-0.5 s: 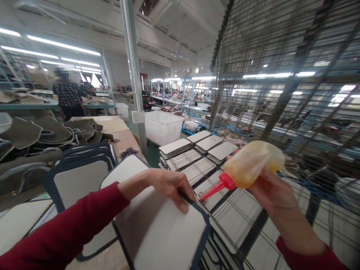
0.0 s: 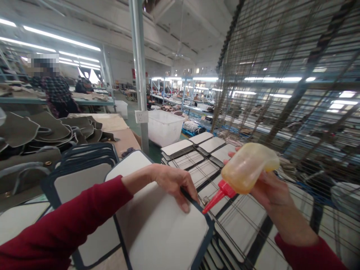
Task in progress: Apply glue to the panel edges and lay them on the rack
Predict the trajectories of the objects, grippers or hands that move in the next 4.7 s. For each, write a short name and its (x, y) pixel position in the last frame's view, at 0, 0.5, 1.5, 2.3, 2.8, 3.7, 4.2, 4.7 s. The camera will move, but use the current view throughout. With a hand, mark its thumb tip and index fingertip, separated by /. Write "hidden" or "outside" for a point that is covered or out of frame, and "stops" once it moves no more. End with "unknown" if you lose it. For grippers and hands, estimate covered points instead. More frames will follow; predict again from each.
cream panel with dark border: (156, 216) (150, 212) (148, 207) (149, 205) (147, 203) (147, 201) (146, 201) (153, 202)
glue squeeze bottle with red nozzle: (246, 169) (234, 167) (242, 169) (250, 177) (250, 184) (258, 193) (263, 197) (254, 186)
left hand: (191, 221)/(201, 220) (181, 216)/(193, 216) (181, 200)/(192, 200) (182, 181)/(186, 184) (179, 177)/(184, 180) (175, 171)/(179, 175) (172, 165)/(175, 166) (170, 162)/(169, 163)
right hand: (259, 167)/(244, 150) (245, 165)/(231, 149) (250, 168)/(245, 153) (256, 177)/(258, 163) (257, 185)/(254, 168) (261, 194)/(263, 173) (264, 202)/(278, 186) (253, 188)/(256, 182)

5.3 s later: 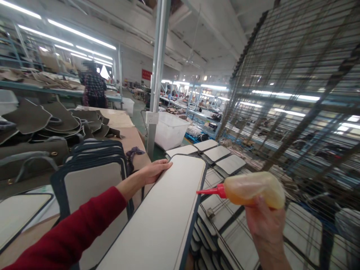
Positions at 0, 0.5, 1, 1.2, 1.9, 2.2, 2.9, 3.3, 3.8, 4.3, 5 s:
cream panel with dark border: (163, 214) (159, 215) (160, 215) (161, 211) (163, 207) (164, 202) (163, 188) (167, 182) hidden hidden (172, 200)
glue squeeze bottle with red nozzle: (251, 189) (247, 191) (247, 199) (246, 203) (243, 210) (244, 213) (248, 217) (259, 225) (255, 228) (241, 222) (266, 177)
left hand: (175, 165)/(171, 167) (173, 164)/(167, 166) (172, 163)/(169, 165) (171, 162)/(168, 165) (167, 158)/(170, 159) (167, 155)/(170, 157) (159, 151)/(163, 152) (156, 151)/(158, 151) unknown
right hand: (254, 192)/(263, 184) (250, 192)/(253, 188) (250, 201)/(253, 192) (250, 204)/(252, 193) (249, 213)/(247, 196) (249, 216)/(248, 192) (251, 217)/(251, 212) (255, 230)/(264, 224) (252, 234)/(265, 231) (248, 223)/(245, 212) (269, 177)/(272, 169)

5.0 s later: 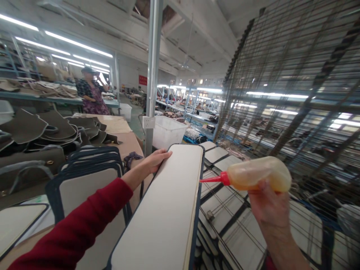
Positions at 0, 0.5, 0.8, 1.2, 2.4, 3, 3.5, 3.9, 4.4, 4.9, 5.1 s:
cream panel with dark border: (169, 204) (168, 206) (169, 208) (170, 202) (170, 198) (167, 199) (167, 191) (166, 186) (173, 176) (185, 173) (194, 176)
glue squeeze bottle with red nozzle: (257, 175) (254, 188) (254, 199) (251, 209) (250, 174) (242, 187) (244, 203) (251, 213) (248, 213) (207, 201) (218, 198)
right hand: (259, 176)/(262, 167) (261, 190)/(260, 175) (259, 202)/(256, 183) (256, 211)/(252, 192) (254, 175)/(258, 167) (247, 188)/(251, 176) (247, 205)/(246, 193) (252, 213)/(256, 202) (256, 212)/(256, 204) (215, 202)/(210, 196) (228, 198)/(221, 193)

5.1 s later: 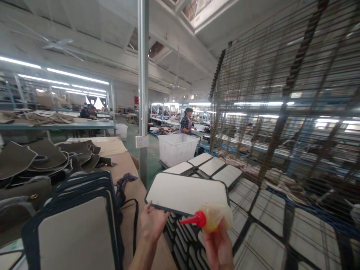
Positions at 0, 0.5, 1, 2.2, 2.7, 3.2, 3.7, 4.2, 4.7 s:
cream panel with dark border: (188, 195) (187, 207) (174, 216) (165, 233) (165, 233) (165, 229) (164, 228) (164, 234) (165, 237)
glue squeeze bottle with red nozzle: (215, 218) (212, 234) (260, 245) (276, 212) (285, 224) (289, 231) (290, 233) (291, 237) (281, 234)
left hand: (155, 201)/(159, 191) (188, 192)/(187, 175) (181, 197)/(182, 195) (177, 208)/(186, 207) (177, 208)/(185, 209) (177, 207)/(185, 208) (175, 205)/(183, 206) (176, 208)/(182, 208) (175, 208)/(180, 209)
right hand: (224, 217)/(217, 211) (226, 229)/(216, 221) (280, 241)/(266, 225) (284, 215)/(279, 198) (293, 230)/(282, 198) (300, 237)/(284, 204) (298, 237)/(291, 207) (295, 239)/(296, 230) (283, 234)/(293, 234)

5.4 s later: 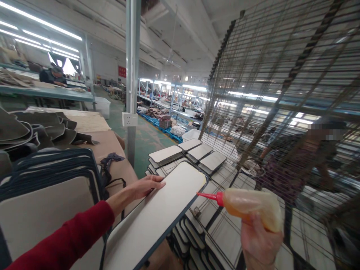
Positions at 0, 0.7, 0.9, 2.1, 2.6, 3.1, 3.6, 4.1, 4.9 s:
cream panel with dark border: (159, 213) (158, 213) (158, 214) (168, 203) (168, 198) (165, 192) (167, 198) (172, 201) (166, 200)
glue squeeze bottle with red nozzle: (250, 205) (241, 205) (240, 206) (238, 220) (235, 226) (225, 233) (229, 186) (213, 211) (212, 182)
left hand: (167, 186)/(171, 187) (169, 184)/(168, 187) (169, 182)/(169, 185) (173, 174)/(167, 176) (172, 171)/(165, 172) (168, 166)/(161, 166) (173, 171)/(167, 173) (176, 178)/(175, 175) (173, 176)/(173, 174)
right hand: (251, 208)/(258, 205) (242, 205)/(246, 203) (240, 209)/(243, 206) (237, 229)/(241, 222) (232, 241)/(235, 228) (224, 237)/(224, 224) (233, 188)/(234, 184) (216, 213)/(224, 203) (210, 185)/(221, 180)

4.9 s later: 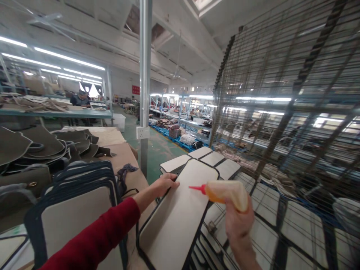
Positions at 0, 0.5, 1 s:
glue squeeze bottle with red nozzle: (225, 193) (221, 184) (226, 198)
right hand: (222, 196)/(234, 191) (218, 189)/(233, 185) (224, 202)/(237, 197)

